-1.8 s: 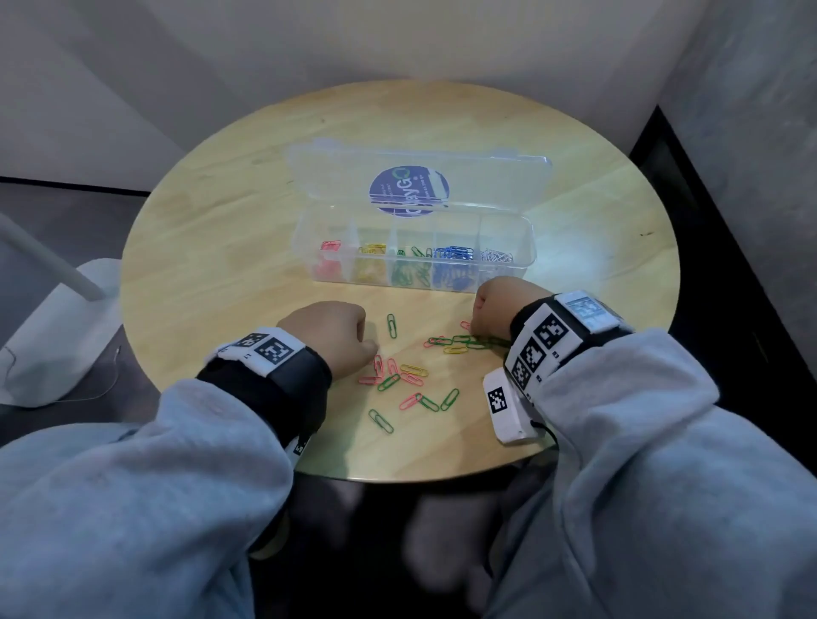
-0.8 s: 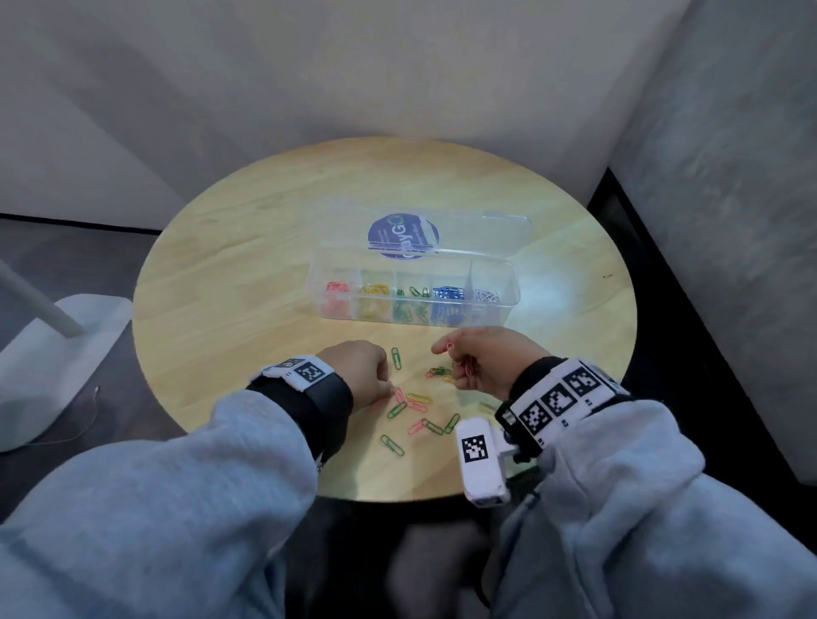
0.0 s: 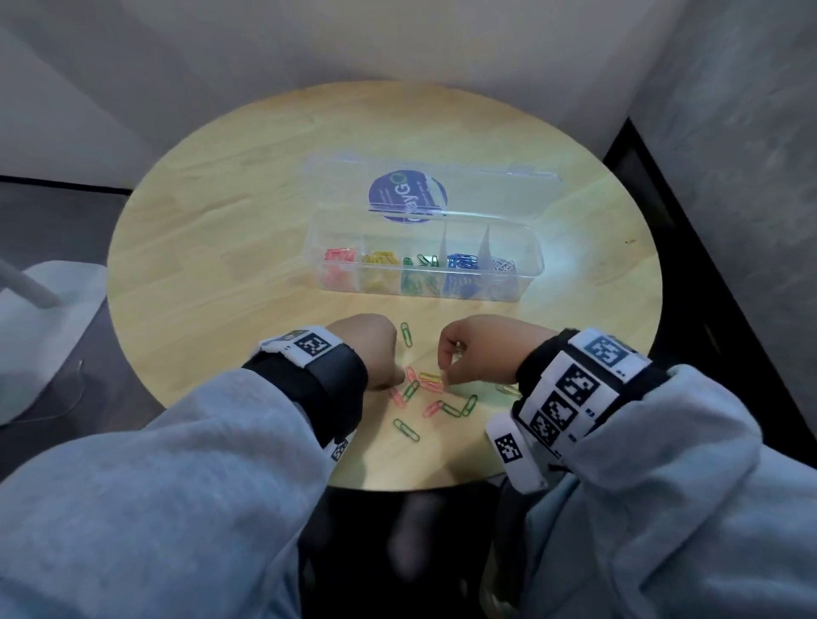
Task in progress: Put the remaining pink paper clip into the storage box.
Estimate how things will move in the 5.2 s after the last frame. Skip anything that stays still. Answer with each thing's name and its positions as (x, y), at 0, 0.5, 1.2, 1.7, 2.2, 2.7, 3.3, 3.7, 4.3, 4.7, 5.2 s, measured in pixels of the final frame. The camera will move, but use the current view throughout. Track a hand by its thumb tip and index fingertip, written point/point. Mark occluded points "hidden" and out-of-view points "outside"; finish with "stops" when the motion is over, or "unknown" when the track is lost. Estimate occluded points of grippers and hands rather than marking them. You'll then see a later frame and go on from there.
bunch of pink paper clips: (396, 385) (341, 330) (392, 382) (394, 380) (393, 387) (368, 314) hidden hidden hidden (386, 332) (342, 270)
bunch of pink paper clips: hidden hidden (427, 405) (425, 392) (443, 352) (463, 309) (445, 350) (451, 339) (460, 322) (467, 311) (447, 317)
left hand: (397, 369)/(384, 369) (350, 323)/(345, 310) (393, 385)/(376, 375) (395, 386)/(392, 362) (391, 388)/(381, 386) (380, 314)/(380, 300) (425, 366)/(397, 356) (414, 372)/(416, 370) (413, 374)/(407, 373) (395, 321)/(397, 320) (345, 263)/(372, 250)
right hand: (446, 373)/(443, 366) (450, 380)/(440, 369) (423, 408)/(419, 383) (423, 395)/(420, 381) (432, 386)/(432, 385) (451, 299)/(438, 295) (451, 356)/(447, 345) (454, 353)/(447, 348) (442, 310)/(454, 309) (456, 301)/(462, 290) (449, 316)/(424, 304)

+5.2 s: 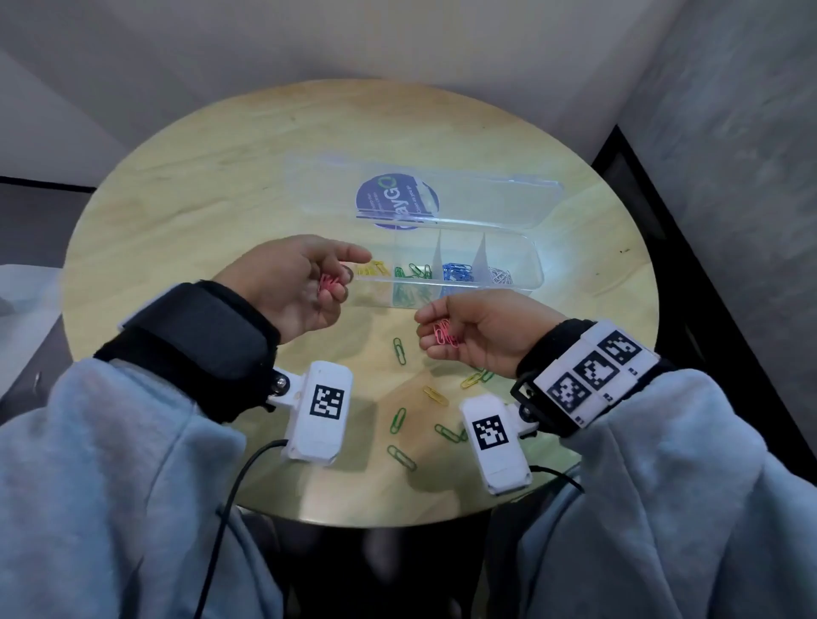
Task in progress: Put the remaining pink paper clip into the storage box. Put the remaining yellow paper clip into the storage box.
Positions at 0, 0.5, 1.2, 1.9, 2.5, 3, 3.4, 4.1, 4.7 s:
bunch of pink paper clips: (329, 282) (280, 244) (303, 256) (326, 268) stops
bunch of pink paper clips: (444, 333) (365, 233) (346, 249) (327, 264) stops
yellow paper clip: (435, 396) (435, 396) (435, 396) (439, 410) (404, 362) (402, 356) (401, 352) (355, 253) hidden
yellow paper clip: (471, 379) (471, 379) (471, 379) (471, 379) (471, 383) (466, 375) (449, 324) (358, 253) hidden
yellow paper clip: hidden (499, 408) (499, 408) (499, 410) hidden hidden hidden (354, 254) hidden
left hand: (334, 275)/(364, 262) (255, 181)/(295, 209) (399, 271)/(394, 261) (424, 392)/(435, 394) (388, 364)/(390, 363) (392, 335)/(409, 347) (428, 323)/(437, 340) (356, 232)/(369, 226) (402, 308)/(425, 304)
right hand: (447, 332)/(420, 320) (363, 230)/(338, 214) (478, 316)/(463, 317) (509, 408)/(507, 408) (475, 386)/(473, 379) (476, 384)/(476, 380) (446, 333)/(456, 326) (497, 342)/(484, 337) (523, 368)/(507, 353)

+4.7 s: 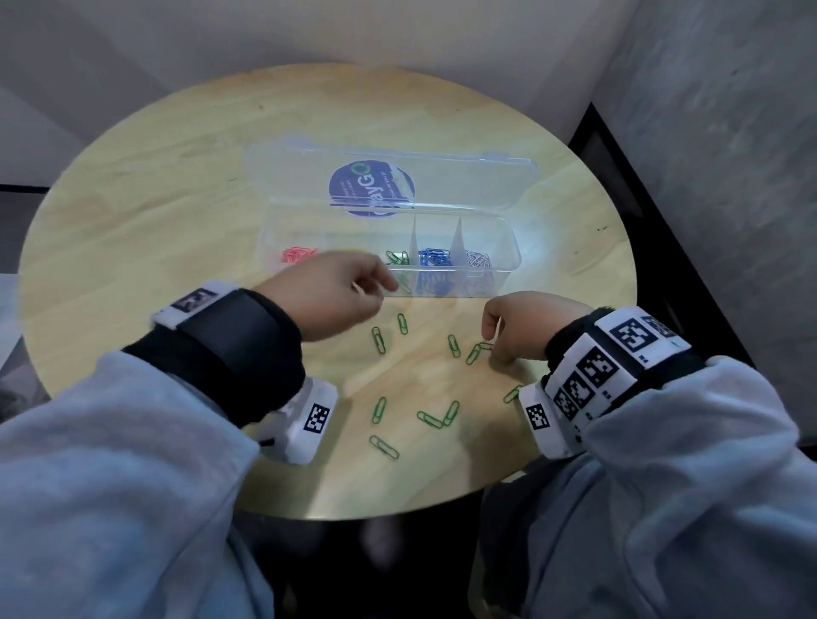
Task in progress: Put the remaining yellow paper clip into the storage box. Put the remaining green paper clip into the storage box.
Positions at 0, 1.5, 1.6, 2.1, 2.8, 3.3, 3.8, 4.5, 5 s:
green paper clip: (378, 340) hidden hidden hidden hidden (371, 324) hidden hidden hidden
green paper clip: (384, 447) (384, 447) (386, 449) (391, 421) hidden hidden hidden hidden hidden
green paper clip: (378, 410) (378, 410) (378, 410) (387, 407) (401, 402) hidden hidden hidden hidden
green paper clip: (402, 323) (402, 323) (402, 323) (402, 323) (402, 323) (402, 323) (402, 323) (397, 348) (394, 360)
green paper clip: (512, 394) (512, 394) (512, 394) (512, 394) (509, 398) (513, 372) (518, 345) hidden hidden
left hand: (378, 297)/(401, 291) (392, 397)/(364, 382) (387, 439)/(359, 396) (389, 423)/(386, 409) (392, 404)/(387, 406) (393, 318)/(383, 310) (413, 341)/(433, 328) (388, 333)/(398, 329) (392, 361)/(389, 360)
right hand: (504, 352)/(488, 338) (470, 339)/(454, 334) (475, 333)/(461, 337) (479, 350)/(503, 350) (503, 395)/(503, 389) (503, 387)/(499, 385) (496, 343)/(481, 342) (449, 343)/(464, 336) (458, 356)/(465, 352)

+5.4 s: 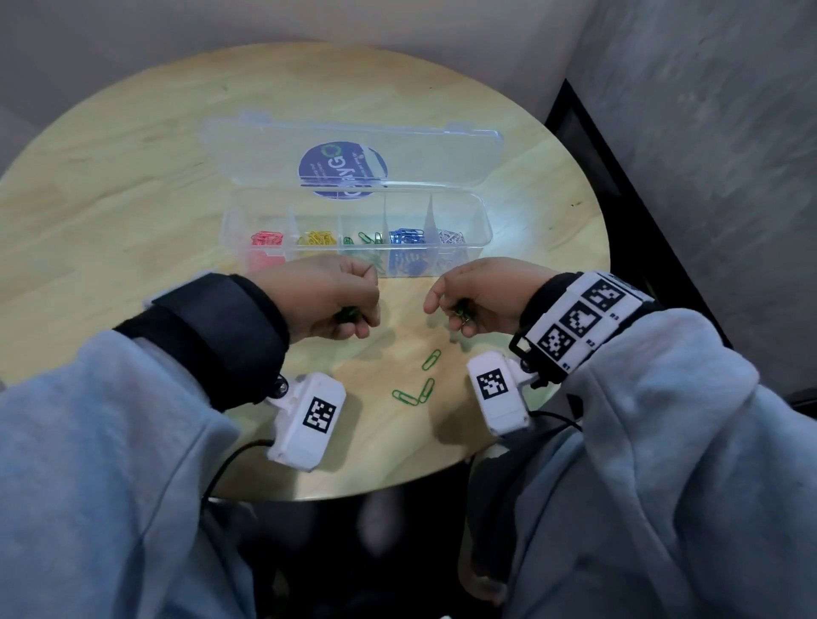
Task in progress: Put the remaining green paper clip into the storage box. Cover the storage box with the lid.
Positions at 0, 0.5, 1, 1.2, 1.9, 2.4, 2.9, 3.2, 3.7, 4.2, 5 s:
clear plastic storage box with lid: (357, 227) (357, 227) (357, 227) (357, 227) (357, 227) (357, 227) (357, 227) (357, 227) (357, 227) (357, 227) (345, 265)
bunch of pink paper clips: (267, 241) (267, 241) (267, 241) (267, 241) (267, 241) (267, 241) (267, 241) (267, 241) (267, 241) (267, 241) (249, 293)
bunch of pink paper clips: (268, 237) (268, 237) (268, 237) (268, 237) (268, 237) (268, 237) (268, 237) (268, 237) (268, 237) (268, 237) (251, 292)
green paper clip: (347, 314) hidden hidden hidden (353, 310) (347, 307) (331, 296) (322, 272) (339, 215) (359, 240) (341, 288)
green paper clip: (426, 389) (426, 389) (426, 389) (426, 389) (426, 389) (426, 389) (426, 389) (431, 396) (420, 342) (462, 287) (360, 260)
green paper clip: (462, 310) hidden hidden hidden hidden hidden hidden hidden hidden (463, 287) (363, 260)
green paper clip: (431, 359) (431, 359) (435, 348) (436, 325) hidden hidden hidden hidden hidden hidden hidden
left hand: (366, 312)/(360, 297) (401, 393)/(409, 379) (399, 403)/(393, 399) (402, 396)/(393, 390) (376, 309)/(385, 297) (373, 298)/(379, 293) (364, 275)/(363, 276) (337, 254)/(347, 247) (349, 177)/(366, 182) (277, 247)/(290, 227) (243, 311)/(268, 304)
right hand: (447, 304)/(433, 312) (436, 361)/(427, 347) (439, 350)/(447, 343) (440, 335)/(449, 324) (437, 392)/(433, 372) (421, 330)/(458, 322) (432, 352)/(422, 353) (431, 403)/(425, 392) (424, 357)/(432, 345) (433, 282)/(427, 269) (365, 222)/(336, 231)

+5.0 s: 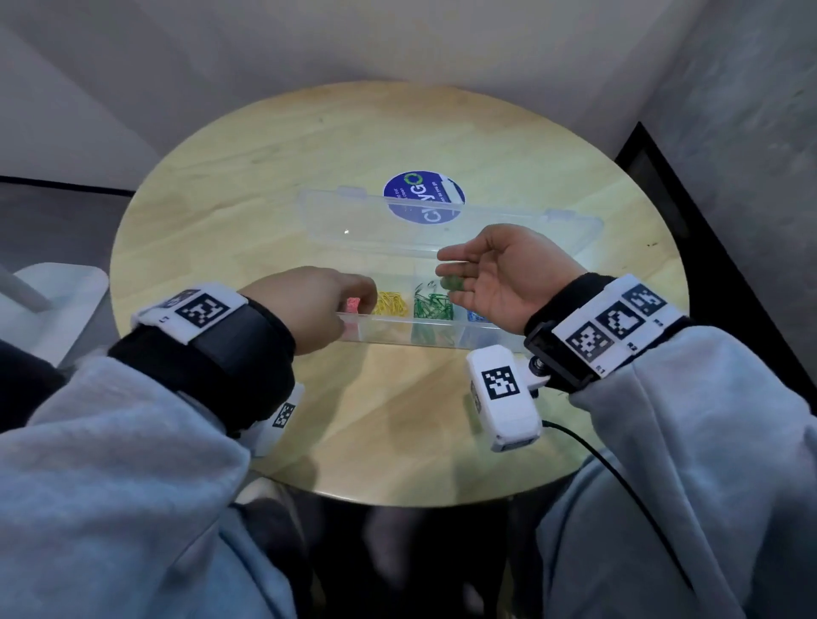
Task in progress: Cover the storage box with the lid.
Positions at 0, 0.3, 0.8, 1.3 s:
clear plastic storage box with lid: (440, 286) (436, 292) (439, 291) (442, 303)
green paper clip: (451, 282) (433, 307) stops
left hand: (341, 319)/(365, 315) (360, 304)/(369, 288) (374, 255)/(370, 202) (362, 313)/(373, 278)
right hand: (462, 248)/(431, 253) (469, 258)/(449, 250) (531, 261)/(534, 234) (524, 326)/(512, 275)

